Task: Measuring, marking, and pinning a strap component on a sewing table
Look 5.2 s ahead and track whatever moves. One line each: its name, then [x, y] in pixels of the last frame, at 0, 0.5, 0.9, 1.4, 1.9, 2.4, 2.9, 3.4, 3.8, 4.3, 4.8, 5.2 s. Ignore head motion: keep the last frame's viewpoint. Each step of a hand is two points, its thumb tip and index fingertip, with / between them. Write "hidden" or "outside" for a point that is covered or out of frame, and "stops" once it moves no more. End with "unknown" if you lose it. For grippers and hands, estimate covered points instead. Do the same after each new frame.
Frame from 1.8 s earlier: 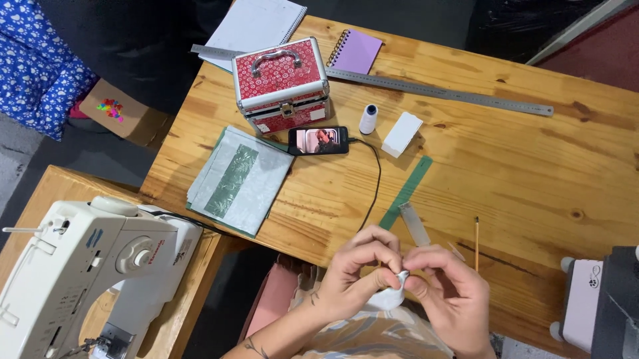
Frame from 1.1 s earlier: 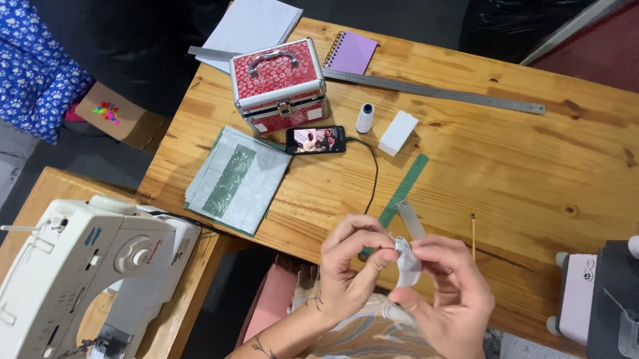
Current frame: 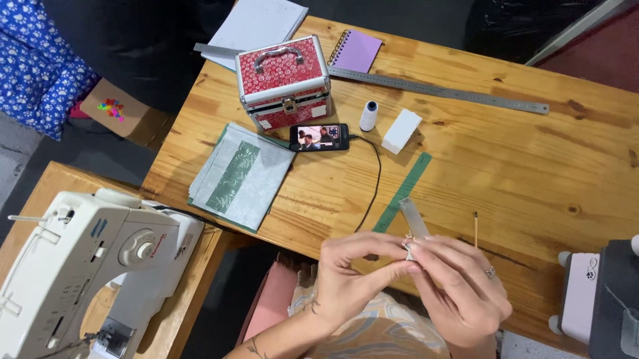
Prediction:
pale grey fabric strap: [408, 251] [395, 261] [394, 269] [378, 256] [373, 256] [377, 261] [378, 260] [360, 250] [378, 262] [367, 271] [376, 273] [377, 272]
left hand: [416, 267]/[411, 255] [415, 272]/[404, 255] [411, 287]/[408, 258] [398, 268]/[402, 253] [393, 267]/[396, 254] [390, 268]/[396, 257] [387, 285]/[399, 235] [384, 261]/[397, 249] [389, 272]/[402, 270] [393, 263]/[398, 248] [394, 264]/[399, 250] [398, 265]/[402, 250]
right hand: [411, 257]/[414, 248] [408, 272]/[413, 250] [418, 271]/[423, 265] [444, 302]/[447, 300] [391, 313]/[407, 290] [395, 287]/[400, 303] [400, 266]/[425, 285] [411, 271]/[429, 263] [393, 271]/[402, 264] [401, 259]/[397, 257] [402, 262]/[407, 260] [407, 259]/[400, 255]

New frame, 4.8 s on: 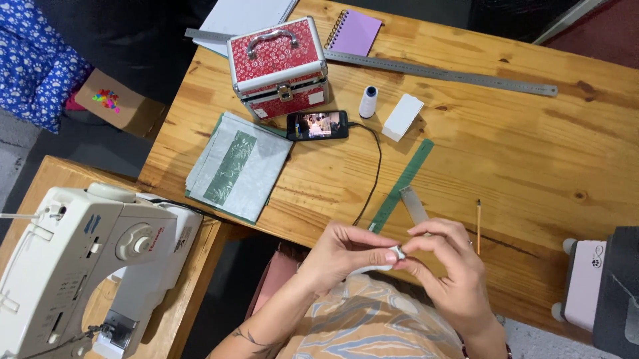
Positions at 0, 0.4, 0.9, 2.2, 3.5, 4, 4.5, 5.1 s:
pale grey fabric strap: [374, 267] [376, 266] [376, 257] [379, 238] [368, 288] [374, 271] [378, 264] [383, 263]
left hand: [393, 258]/[398, 242] [397, 258]/[401, 242] [397, 247]/[401, 232] [405, 241]/[406, 227] [394, 259]/[404, 245] [404, 256]/[408, 240] [408, 253]/[410, 232] [405, 250]/[411, 230]
right hand: [402, 255]/[406, 253] [407, 252]/[399, 248] [399, 244]/[406, 242] [413, 241]/[404, 232] [406, 253]/[402, 251] [410, 252]/[406, 248] [398, 256]/[410, 248] [415, 250]/[410, 247]

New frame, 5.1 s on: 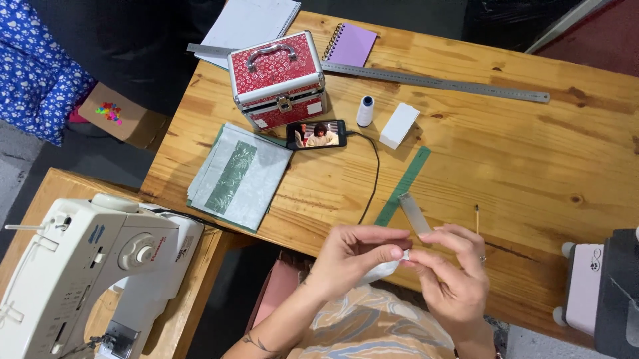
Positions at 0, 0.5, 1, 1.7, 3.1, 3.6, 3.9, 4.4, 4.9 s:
pale grey fabric strap: [381, 269] [387, 252] [381, 269] [395, 251] [372, 262] [370, 279] [372, 296] [366, 259] [372, 282]
left hand: [403, 255]/[408, 236] [396, 264]/[400, 241] [398, 263]/[402, 246] [397, 256]/[402, 240] [390, 256]/[394, 240] [391, 259]/[401, 249] [394, 263]/[405, 254] [393, 262]/[402, 254] [393, 268]/[398, 254]
right hand: [413, 255]/[408, 253] [400, 263]/[407, 254] [401, 262]/[408, 261] [402, 253]/[410, 244] [396, 257]/[404, 249] [400, 258]/[401, 258] [404, 259]/[400, 254] [395, 269]/[403, 263] [397, 273]/[401, 268]

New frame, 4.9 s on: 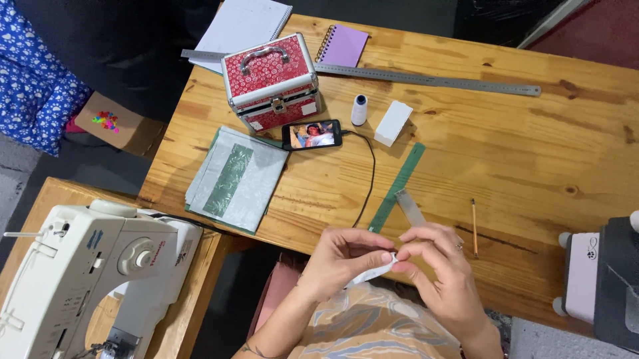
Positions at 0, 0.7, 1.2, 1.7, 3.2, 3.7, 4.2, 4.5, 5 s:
pale grey fabric strap: [369, 274] [370, 288] [386, 256] [372, 278] [368, 280] [393, 242] [377, 251] stops
left hand: [390, 260]/[394, 246] [397, 263]/[398, 248] [392, 265]/[390, 244] [393, 266]/[397, 249] [399, 258]/[402, 245] [396, 248]/[401, 234] [394, 258]/[401, 243] [395, 255]/[402, 246] [395, 257]/[397, 247]
right hand: [394, 265]/[398, 259] [405, 254]/[399, 254] [397, 264]/[421, 243] [400, 263]/[408, 258] [403, 256]/[411, 253] [397, 254]/[414, 239] [399, 261]/[425, 247] [401, 262]/[415, 256] [398, 266]/[408, 283]

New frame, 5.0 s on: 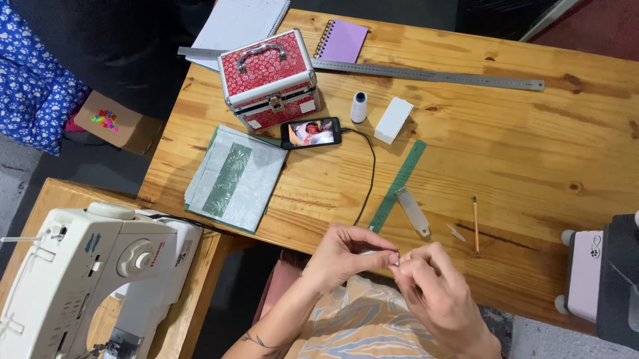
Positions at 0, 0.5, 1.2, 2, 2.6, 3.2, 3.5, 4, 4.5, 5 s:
pale grey fabric strap: [373, 254] [366, 248] [370, 191] [371, 194] [364, 212] [361, 203] [362, 204] [359, 221] [357, 206] [365, 214]
left hand: [395, 261]/[397, 250] [393, 253]/[397, 244] [383, 232]/[389, 226] [388, 228]/[410, 225] [408, 251]/[423, 261] [387, 231]/[399, 222] [393, 242]/[402, 243] [405, 252]/[418, 258] [383, 236]/[393, 227] [399, 247]/[410, 246]
right hand: [398, 269]/[408, 287] [396, 262]/[417, 282] [388, 288]/[406, 302] [381, 299]/[400, 307] [427, 330]/[430, 327] [400, 294]/[411, 307] [401, 324]/[413, 325] [405, 321]/[417, 324] [396, 307]/[408, 317] [396, 329]/[413, 326]

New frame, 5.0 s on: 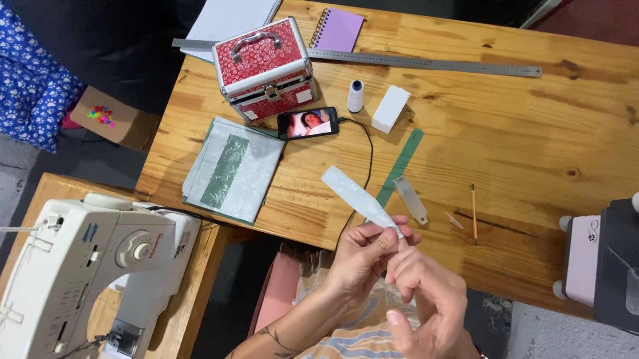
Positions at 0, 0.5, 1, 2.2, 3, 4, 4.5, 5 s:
pale grey fabric strap: [359, 199] [369, 195] [364, 188] [376, 187] [350, 175] [357, 186] [348, 181] [357, 184]
left hand: [394, 232]/[406, 232] [401, 234]/[412, 239] [370, 209]/[396, 208] [371, 206]/[406, 205] [361, 193]/[377, 185] [389, 221]/[401, 222] [367, 210]/[379, 217] [380, 219]/[394, 239]
right hand: [390, 308]/[407, 306] [392, 293]/[409, 300] [390, 275]/[400, 286] [404, 266]/[406, 277] [375, 271]/[385, 281] [385, 296]/[399, 300] [358, 279]/[375, 291] [361, 295]/[377, 313]

